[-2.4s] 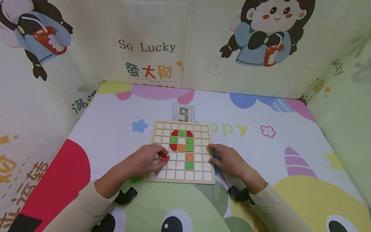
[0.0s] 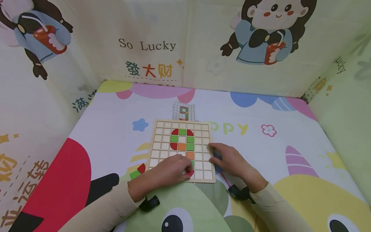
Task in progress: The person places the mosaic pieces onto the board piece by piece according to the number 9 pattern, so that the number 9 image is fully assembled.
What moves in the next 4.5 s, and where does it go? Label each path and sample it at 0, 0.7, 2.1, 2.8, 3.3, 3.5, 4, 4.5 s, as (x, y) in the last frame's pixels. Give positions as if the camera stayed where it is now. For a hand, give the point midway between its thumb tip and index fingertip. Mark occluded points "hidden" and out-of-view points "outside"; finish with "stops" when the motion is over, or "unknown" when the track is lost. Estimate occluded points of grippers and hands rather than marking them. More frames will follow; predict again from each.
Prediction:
green square mosaic piece: (134, 175) (134, 175) hidden (135, 173) (131, 165) (131, 163) (131, 160) (132, 159)
left hand: (190, 178) (187, 178) (149, 169) (138, 173) (133, 169) (133, 167) (135, 164) (133, 164)

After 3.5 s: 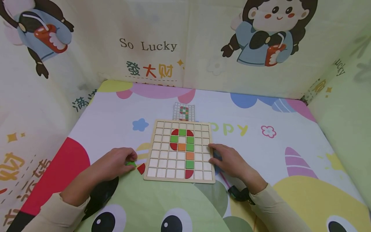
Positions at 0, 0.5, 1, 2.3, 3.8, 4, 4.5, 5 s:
green square mosaic piece: (131, 164) (131, 161) (132, 159) (169, 166) (180, 174) stops
left hand: (133, 168) (135, 164) (133, 164) (169, 170) (179, 176) (179, 176) (180, 175) (176, 173)

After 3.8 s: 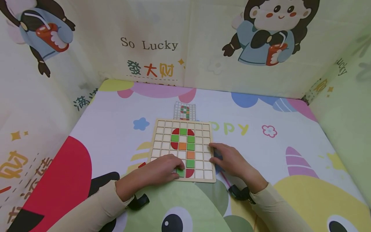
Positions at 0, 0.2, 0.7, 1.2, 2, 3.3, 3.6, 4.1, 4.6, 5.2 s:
left hand: (180, 175) (180, 175) (181, 174) (177, 172) (156, 165) (141, 166) (141, 165) stops

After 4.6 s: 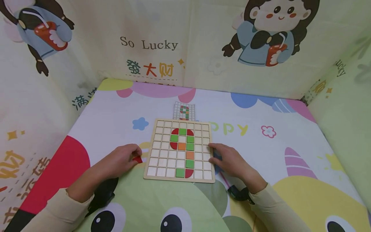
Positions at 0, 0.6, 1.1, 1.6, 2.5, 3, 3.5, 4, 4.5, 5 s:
red quarter-circle mosaic piece: (137, 159) (138, 159) (140, 158) (147, 159) (162, 167) (165, 170) (168, 170) (171, 172) stops
left hand: (138, 163) (138, 163) (140, 161) (148, 162) (164, 170) (166, 173) (168, 173) stops

